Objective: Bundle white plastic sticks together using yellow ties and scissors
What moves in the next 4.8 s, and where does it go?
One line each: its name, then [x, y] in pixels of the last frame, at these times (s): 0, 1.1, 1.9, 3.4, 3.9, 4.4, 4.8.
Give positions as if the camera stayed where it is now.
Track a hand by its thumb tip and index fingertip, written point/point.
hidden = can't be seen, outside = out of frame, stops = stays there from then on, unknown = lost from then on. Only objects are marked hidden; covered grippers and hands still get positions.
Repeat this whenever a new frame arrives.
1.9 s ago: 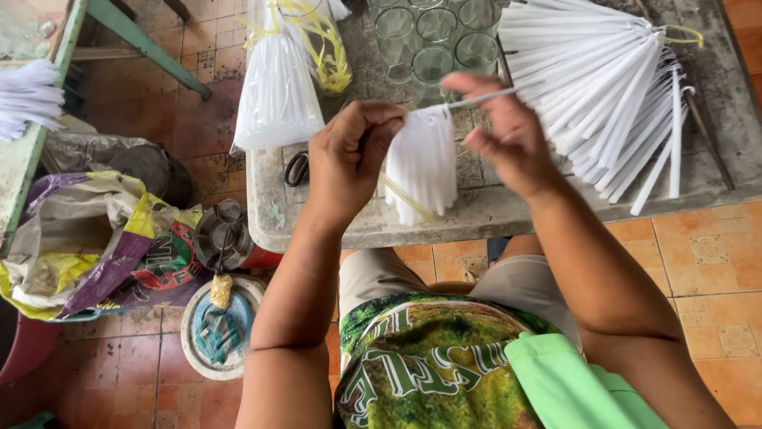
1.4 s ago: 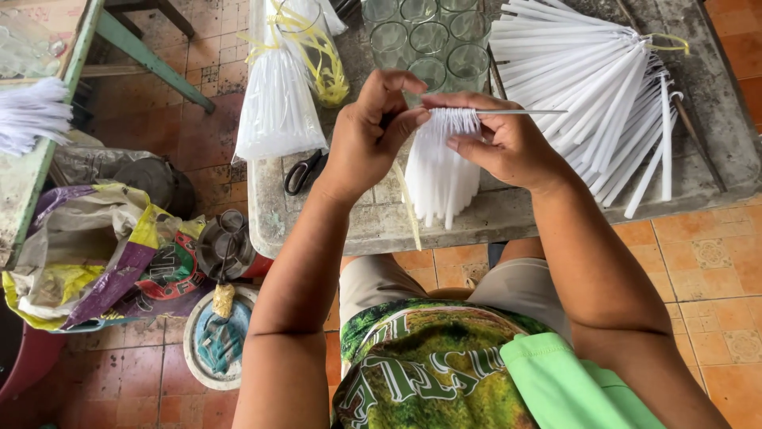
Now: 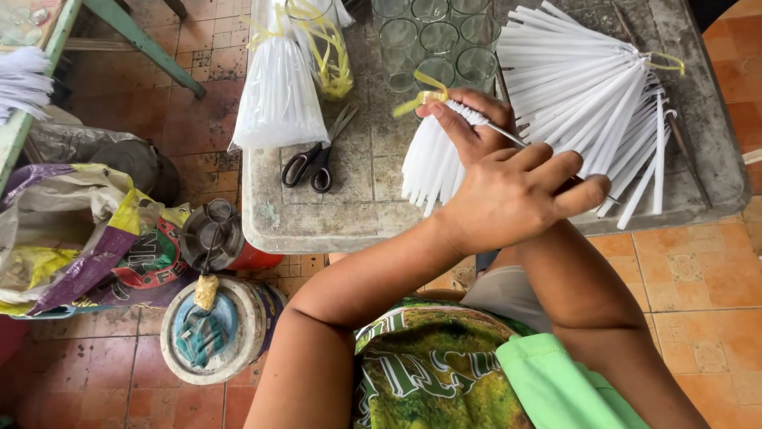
small bundle of white sticks: [438, 155] [431, 163] [450, 155] [445, 175] [444, 181] [441, 187] [448, 185]
yellow plastic tie: [426, 93] [517, 139] [487, 85] [456, 84] [451, 98] [455, 110] [509, 39]
long metal needle: [512, 138] [360, 173] hidden hidden hidden hidden hidden
left hand: [577, 169]/[587, 185] [364, 218]/[371, 209] [457, 65]/[463, 49] [466, 68]/[471, 33] [462, 63]/[470, 57] [466, 59]/[484, 35] [485, 76]/[488, 51]
right hand: [432, 108]/[436, 103] [440, 93]/[445, 55] [508, 42]/[465, 24] [456, 108]/[462, 102] [460, 109]/[459, 82] [454, 72]/[459, 49] [487, 48]/[498, 53]

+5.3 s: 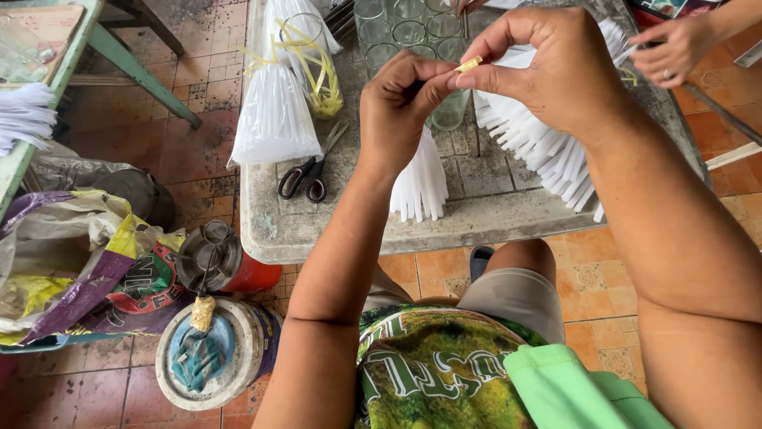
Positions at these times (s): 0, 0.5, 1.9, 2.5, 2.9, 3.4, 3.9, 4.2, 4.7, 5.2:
yellow plastic tie: [469, 64] [452, 72] hidden [443, 89] [435, 96] [427, 92] [433, 98] [437, 92] [443, 82] [416, 80]
left hand: [456, 77]/[456, 74] [456, 84]/[453, 73] [451, 99]/[455, 99] [436, 93]/[435, 86] [430, 107]/[431, 106] [422, 105]/[429, 94] [432, 109]/[433, 102] [440, 109]/[440, 102] [438, 98]/[443, 95] [420, 75]/[426, 80]
right hand: [451, 77]/[469, 62] [458, 64]/[465, 63] [455, 103]/[456, 91] [453, 98]/[451, 97] [444, 95]/[446, 98] [438, 98]/[441, 93] [446, 88]/[450, 93] [450, 89]/[452, 94] [452, 94]/[450, 74] [414, 118]/[426, 120]

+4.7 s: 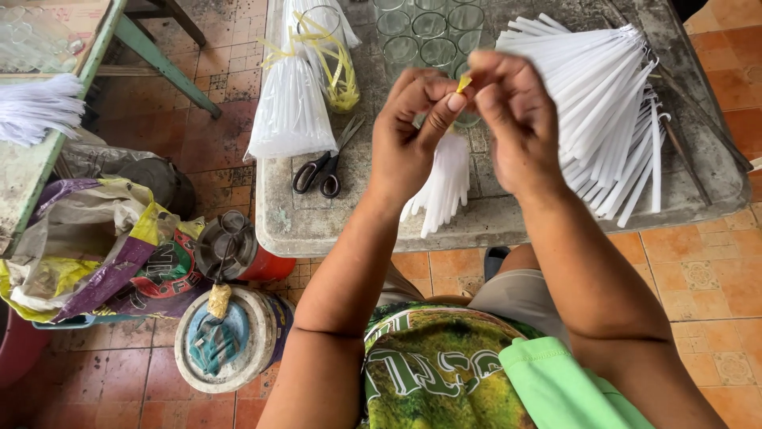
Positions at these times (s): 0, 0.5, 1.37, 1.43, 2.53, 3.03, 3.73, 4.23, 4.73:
small bundle of white sticks: [443, 181] [439, 182] [448, 177] [451, 176] hidden [526, 29] [518, 5] stops
yellow plastic tie: [463, 85] [435, 81] [449, 105] [450, 110] hidden [515, 59] stops
left hand: [457, 100]/[463, 96] [440, 76]/[445, 81] [447, 112]/[446, 113] [447, 110]/[446, 112] unknown
right hand: [473, 95]/[471, 75] [432, 119]/[444, 121] [452, 127]/[455, 123] [455, 128]/[455, 128] [567, 175]/[573, 168] [549, 177]/[557, 173] [532, 181]/[537, 183] [531, 183]/[536, 174] [418, 233]/[412, 230]

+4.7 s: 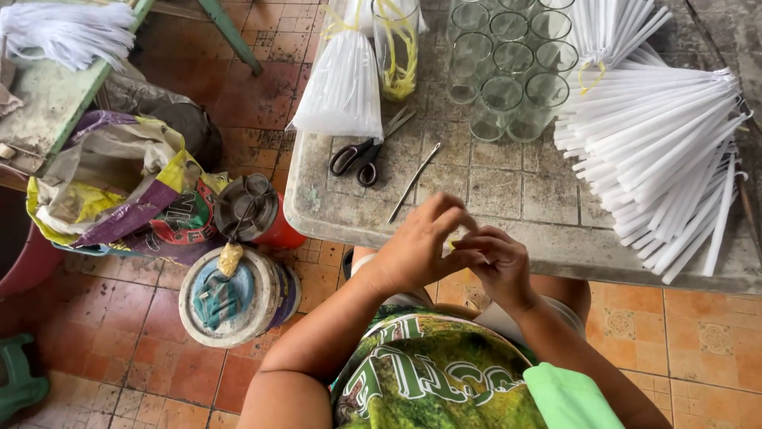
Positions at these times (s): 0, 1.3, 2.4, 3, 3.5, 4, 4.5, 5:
long metal needle: [413, 182] [413, 182] [453, 175] [472, 179] [465, 196] [493, 189] [491, 186] [490, 180]
yellow plastic tie: [450, 247] [393, 213] [386, 217] hidden hidden hidden [487, 228] [481, 232]
left hand: [475, 259]/[474, 227] [440, 253]/[442, 239] [440, 186]/[433, 187] [465, 177]/[464, 179] [461, 167]/[461, 165] [489, 178]/[487, 174] stops
right hand: [462, 247]/[457, 244] [439, 239]/[447, 231] [482, 203]/[480, 189] [495, 171]/[494, 163] [483, 167]/[477, 164] [495, 194]/[493, 188] [492, 192]/[490, 184] [486, 188]/[483, 181]

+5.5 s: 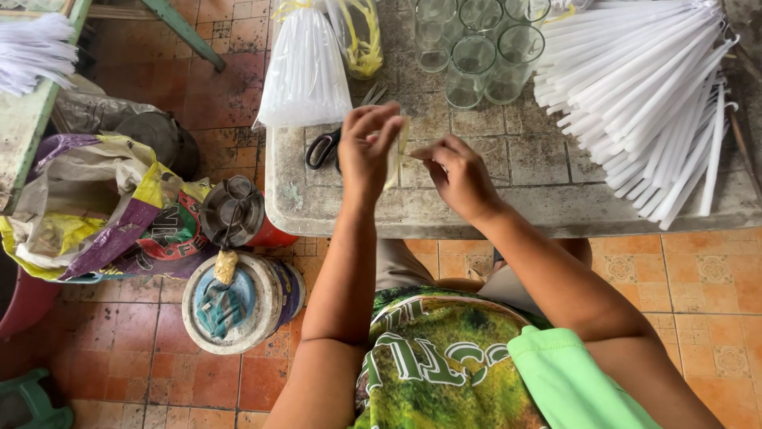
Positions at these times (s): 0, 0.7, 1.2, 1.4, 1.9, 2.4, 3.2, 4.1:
long metal needle: [412, 155] [460, 128] stops
yellow plastic tie: [394, 161] [471, 91] stops
long dark rod: [741, 54] [741, 54] outside outside outside [702, 152] [695, 150] outside
bunch of looped white sticks: [631, 74] [631, 74] [631, 74] [665, 57] [683, 134] [542, 180] [554, 178] [550, 217]
left hand: [405, 118]/[397, 110] [445, 178]/[448, 173] [445, 178]/[449, 173] [447, 175]/[451, 172] [431, 122]/[434, 108] [483, 137]/[492, 105] [475, 141]/[479, 120] [567, 197]/[579, 174]
right hand: [420, 161]/[413, 157] [695, 56]/[711, 21] outside outside outside [714, 153]/[751, 142] [726, 163]/[737, 136] [608, 202]/[608, 188]

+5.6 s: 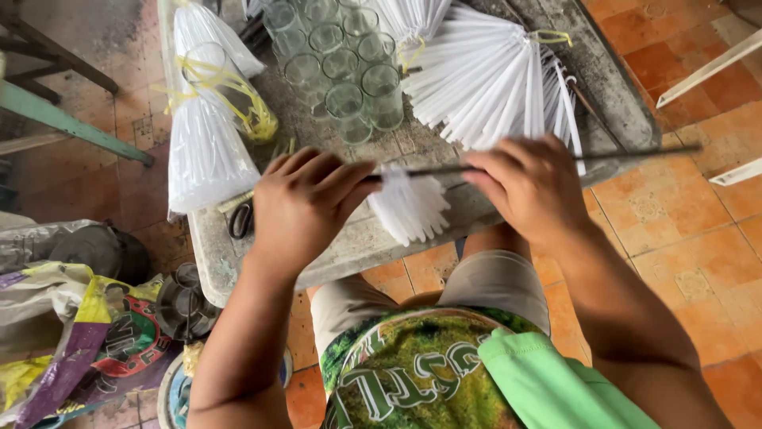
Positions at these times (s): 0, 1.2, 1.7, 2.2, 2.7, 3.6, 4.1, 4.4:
long metal needle: hidden [277, 125] [278, 142] [278, 142] [281, 127] [262, 94] [319, 160] [336, 161]
yellow plastic tie: [238, 199] [238, 199] [238, 199] [238, 199] [238, 199] hidden hidden [265, 274]
long dark rod: [476, 167] [458, 117] [464, 118] [469, 114] [482, 116] [503, 115] [503, 102] [501, 121]
bunch of looped white sticks: [407, 205] [407, 168] [403, 164] [414, 162] [421, 167] [428, 165] [435, 156] [428, 180]
single white stick: hidden [349, 239] [335, 246] [319, 209] [295, 232] stops
left hand: [378, 180]/[374, 167] [266, 152]/[268, 140] [339, 220]/[330, 233] [339, 202]/[333, 204] [280, 157]/[282, 158] [257, 152]/[256, 148] [275, 172]/[274, 164] [301, 166]/[299, 162]
right hand: [467, 176]/[467, 157] [477, 124]/[484, 118] [472, 123]/[477, 116] [490, 121]/[497, 115] [504, 123]/[508, 119] [512, 117]/[520, 112] [519, 103]/[528, 100] [510, 124]/[512, 115]

